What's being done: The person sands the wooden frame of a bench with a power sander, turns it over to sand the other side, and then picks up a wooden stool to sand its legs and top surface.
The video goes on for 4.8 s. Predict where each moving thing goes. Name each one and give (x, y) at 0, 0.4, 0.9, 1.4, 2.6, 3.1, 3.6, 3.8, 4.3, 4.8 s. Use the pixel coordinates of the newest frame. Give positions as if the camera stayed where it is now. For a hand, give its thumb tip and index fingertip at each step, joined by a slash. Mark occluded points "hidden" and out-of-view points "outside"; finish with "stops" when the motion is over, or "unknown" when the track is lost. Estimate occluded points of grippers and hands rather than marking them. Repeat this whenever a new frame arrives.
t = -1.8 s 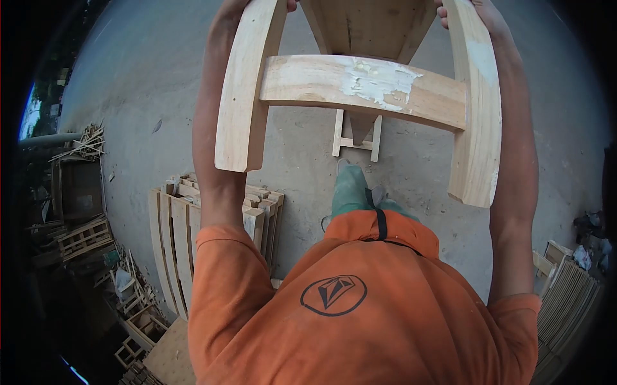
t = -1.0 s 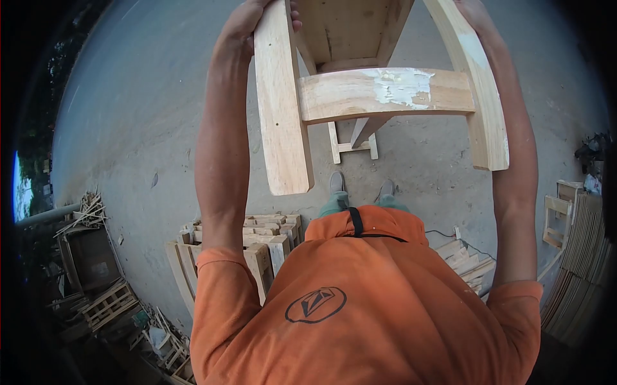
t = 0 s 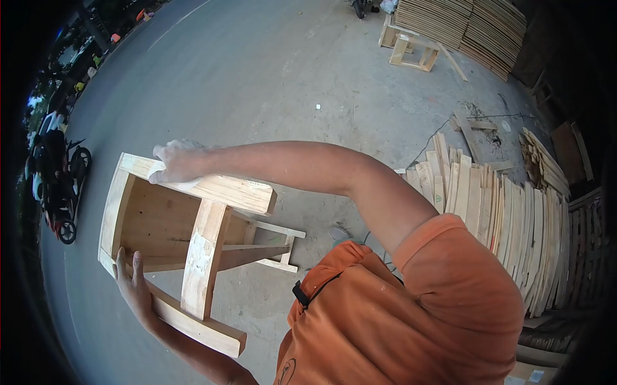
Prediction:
long wooden bench: (188, 243) (193, 243) (199, 241) (203, 237) (178, 267) stops
blue corded disc sander: (398, 247) (398, 247) (398, 247) (398, 247) (398, 247) (398, 247) (398, 247) (396, 245) (384, 243) (414, 186)
left hand: (136, 254)/(122, 247) (140, 265)/(124, 257) (135, 266)/(124, 257) (148, 269)/(132, 259) (326, 258)/(306, 266) (343, 276)/(328, 283) (342, 285)/(324, 278) (345, 273)/(327, 266) (356, 260)/(346, 251) (424, 215)/(414, 196)
right hand: (153, 185)/(161, 157) (173, 199)/(178, 160) (318, 167)/(313, 174) (372, 247)/(366, 258) (374, 249)/(376, 258) (373, 236)/(368, 253) (370, 263)/(377, 271) (390, 245)/(400, 248) (380, 239)/(388, 240) (420, 188)/(420, 186)

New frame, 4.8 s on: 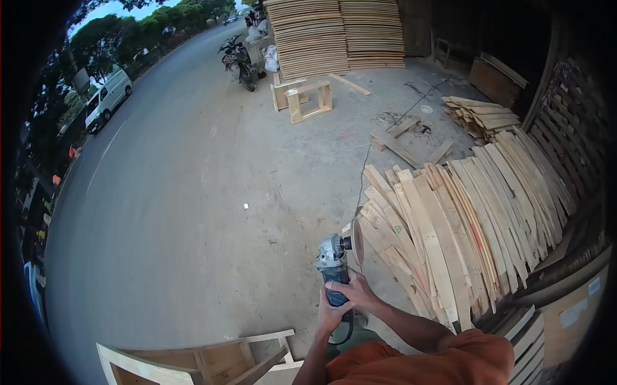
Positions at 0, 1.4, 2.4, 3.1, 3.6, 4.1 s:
blue corded disc sander: (335, 273) (238, 318) (248, 284) (225, 312) (266, 293) (314, 272)
left hand: (355, 302)/(338, 286) (306, 323)/(257, 326) (290, 297)/(255, 291) (267, 326)/(243, 322) (281, 308)/(271, 305) (334, 292)/(310, 288)
right hand: (330, 285)/(337, 275) (219, 345)/(192, 321) (220, 297)/(227, 293) (215, 301)/(218, 309) (261, 276)/(260, 293) (315, 252)/(305, 272)

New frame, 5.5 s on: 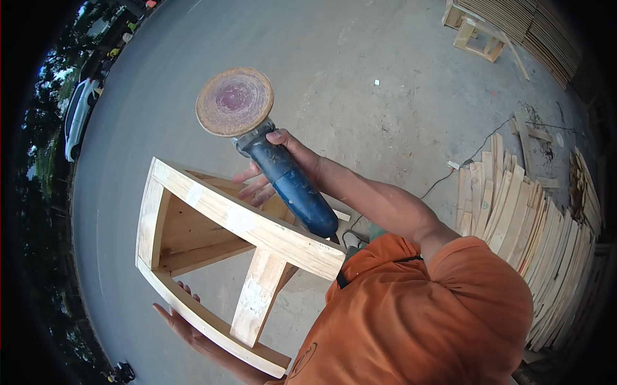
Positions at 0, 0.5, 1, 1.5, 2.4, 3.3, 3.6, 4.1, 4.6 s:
long wooden bench: (227, 245) (236, 243) (255, 256) (253, 232) (260, 84) (280, 33) (281, 32) (284, 26) (270, 22)
blue corded disc sander: (278, 166) (269, 166) (321, 196) (338, 188) outside outside outside outside outside
left hand: (155, 300)/(172, 282) (160, 284)/(172, 276) (162, 289)/(178, 282) (166, 309)/(175, 291) (167, 101)/(182, 97) (191, 32)/(201, 33) (196, 24)/(184, 46) (214, 12)/(187, 21) (384, 30)/(374, 35)
right hand: (270, 129)/(248, 169) (261, 149)/(226, 153) (336, 185)/(266, 173) (343, 103)/(263, 136) outside outside outside outside outside

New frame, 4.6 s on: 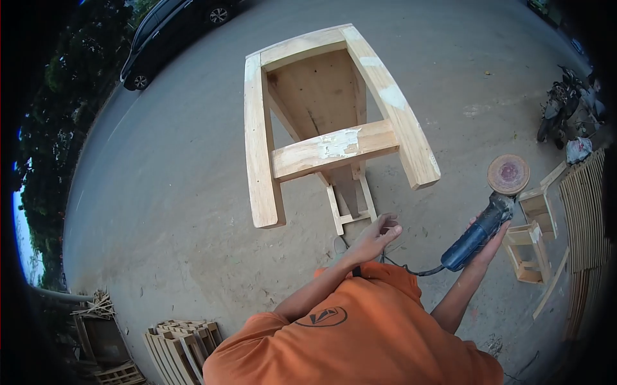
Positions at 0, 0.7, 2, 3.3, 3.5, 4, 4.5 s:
blue corded disc sander: (484, 226) (494, 204) (284, 27) (283, 40) (290, 38) (284, 41) (295, 36)
left hand: (398, 228)/(395, 217) (479, 251)/(469, 215) (280, 53)/(335, 56) (293, 32)/(313, 45) (300, 30)/(320, 43) (290, 30)/(312, 45) (304, 28)/(324, 43)
right hand: (511, 221)/(487, 211) (516, 196)/(490, 186) (245, 5)/(290, 6) (260, 22)/(286, 33) (265, 21)/(293, 30) (257, 30)/(286, 33) (270, 22)/(298, 30)

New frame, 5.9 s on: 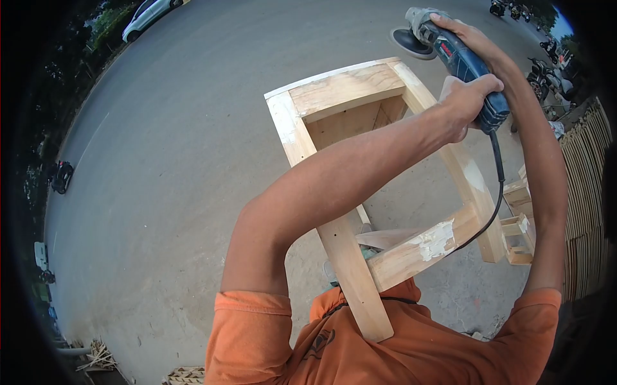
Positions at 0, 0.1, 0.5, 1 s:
blue corded disc sander: (457, 60) (456, 63) (438, 76) (439, 76)
left hand: (499, 83)/(494, 94) (500, 87)/(495, 98) (479, 96)/(477, 107) (482, 98)/(478, 108)
right hand: (431, 17)/(435, 39) (431, 23)/(436, 46) (411, 34)/(414, 53) (414, 35)/(420, 56)

